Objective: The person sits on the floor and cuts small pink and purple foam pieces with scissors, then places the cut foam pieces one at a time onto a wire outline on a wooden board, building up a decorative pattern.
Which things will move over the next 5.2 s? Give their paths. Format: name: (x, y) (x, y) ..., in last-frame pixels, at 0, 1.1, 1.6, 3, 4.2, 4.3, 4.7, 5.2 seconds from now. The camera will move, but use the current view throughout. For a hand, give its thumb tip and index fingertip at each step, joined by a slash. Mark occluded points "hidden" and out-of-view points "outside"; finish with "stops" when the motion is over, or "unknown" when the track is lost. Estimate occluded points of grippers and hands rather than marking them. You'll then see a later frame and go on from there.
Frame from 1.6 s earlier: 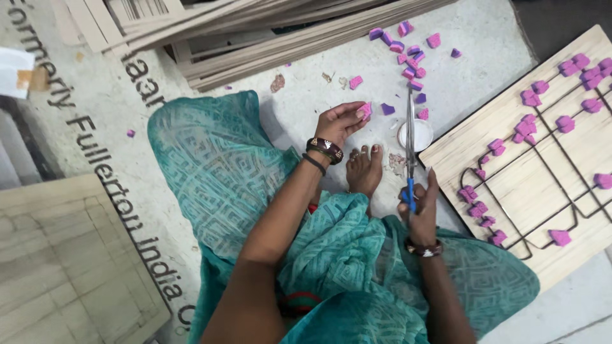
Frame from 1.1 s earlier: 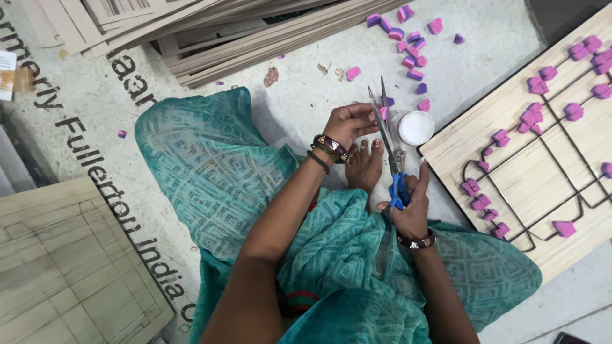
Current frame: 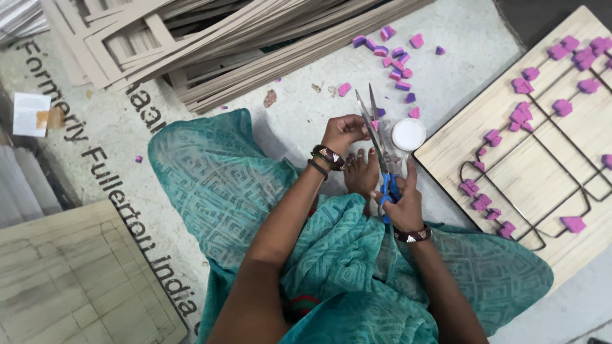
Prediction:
blue-handled scissors: (382, 164) (388, 165) (399, 166) (392, 172) (391, 172) (392, 174) (387, 172) (394, 158)
pink and purple foam piece: (374, 125) (357, 125) (372, 130) (354, 127) (354, 122) (355, 122) (375, 131) (407, 158)
left hand: (368, 126)/(371, 122) (350, 127)/(358, 117) (363, 129)/(372, 122) (348, 127)/(349, 122) (346, 125)/(354, 113) (349, 123)/(356, 112) (367, 130)/(376, 122) (401, 158)/(407, 153)
right hand: (374, 193)/(413, 158) (375, 200)/(419, 164) (386, 200)/(435, 159) (376, 202)/(416, 168) (390, 200)/(432, 174) (392, 201)/(431, 172) (403, 200)/(423, 166) (424, 194)/(426, 158)

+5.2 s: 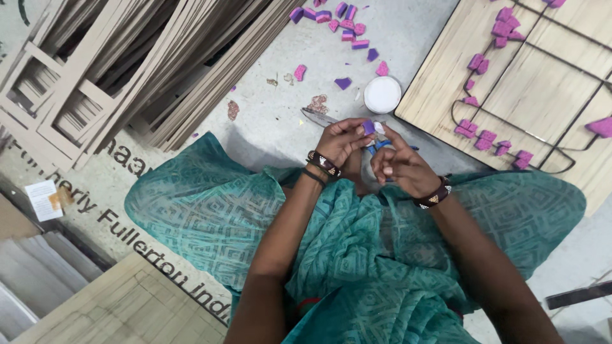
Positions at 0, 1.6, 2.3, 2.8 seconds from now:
left hand: (360, 129)/(367, 121) (407, 91)/(411, 87) (359, 116)/(367, 110) (356, 122)/(364, 116)

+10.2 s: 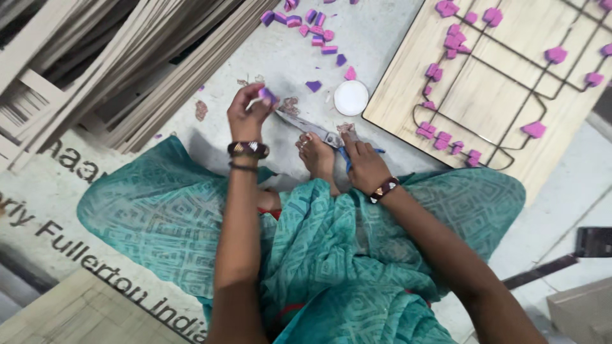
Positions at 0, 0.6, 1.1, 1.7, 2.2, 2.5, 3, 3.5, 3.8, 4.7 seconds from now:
blue-handled scissors: (331, 139) (360, 135) (345, 125) (354, 117) (344, 125) (345, 126) (341, 128) (337, 128) (340, 133) (342, 132)
pink and purple foam piece: (267, 96) (276, 98) (298, 87) (316, 88) (309, 82) (321, 93) (328, 101) (317, 99) (317, 102) (293, 107)
left hand: (267, 100)/(261, 85) (278, 105)/(271, 93) (294, 98)/(290, 82) (312, 98)/(304, 86) (304, 91)/(298, 82) (312, 101)/(311, 92) (319, 109)/(317, 105) (308, 103)/(307, 94) (307, 104)/(309, 96) (288, 99)/(291, 91)
right hand: (354, 170)/(346, 133) (359, 167)/(385, 125) (344, 169)/(373, 111) (356, 159)/(375, 104) (351, 168)/(361, 112) (350, 167)/(365, 114) (339, 170)/(362, 108) (344, 161)/(353, 119) (347, 164)/(353, 127) (339, 168)/(368, 116)

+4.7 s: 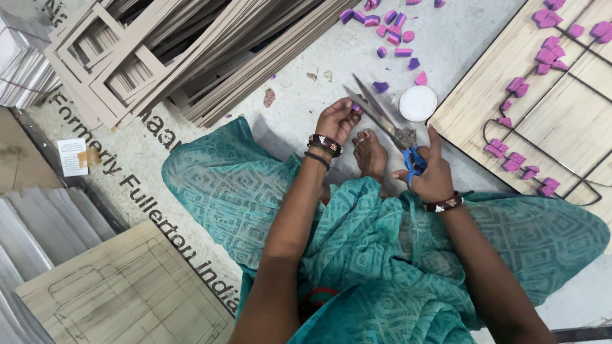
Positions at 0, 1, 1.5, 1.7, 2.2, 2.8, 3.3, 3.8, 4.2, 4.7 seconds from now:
blue-handled scissors: (403, 140) (403, 137) (402, 137) (403, 138) (407, 137) (394, 140) stops
pink and purple foam piece: (356, 108) (355, 100) (360, 105) (359, 107) (352, 101) (352, 102) (373, 122) (382, 133) (381, 134) (376, 134)
left hand: (352, 99)/(357, 91) (349, 101)/(356, 93) (353, 106)/(359, 97) (352, 108)/(360, 99) (347, 96)/(351, 85) (346, 102)/(351, 89) (367, 122)/(372, 111) (376, 135)/(381, 125) (375, 134)/(381, 125) (370, 134)/(377, 124)
right hand: (392, 175)/(434, 127) (394, 178)/(439, 126) (395, 173)/(435, 126) (400, 166)/(430, 127) (403, 164)/(437, 126) (400, 170)/(420, 133) (395, 170)/(407, 126) (385, 175)/(388, 128) (386, 171)/(394, 128) (391, 166)/(391, 134)

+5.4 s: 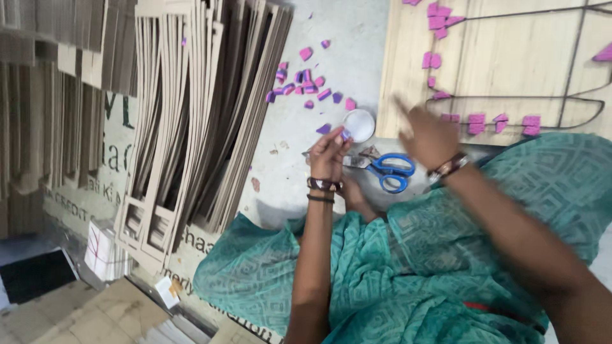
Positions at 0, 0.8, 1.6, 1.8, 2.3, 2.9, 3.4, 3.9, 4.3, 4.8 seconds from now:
pink and purple foam piece: (345, 135) outside outside outside outside outside stops
left hand: (338, 138)/(339, 128) outside outside outside outside outside (273, 143)/(272, 145) (276, 143)/(282, 140) (301, 128)/(300, 127) (310, 91)/(309, 79)
right hand: (402, 134)/(395, 100) (582, 12)/outside outside (585, 1)/outside (587, 0)/outside (584, 2)/outside (576, 10)/outside (421, 156)/(413, 128) (401, 173)/(383, 145) (404, 172)/(382, 142)

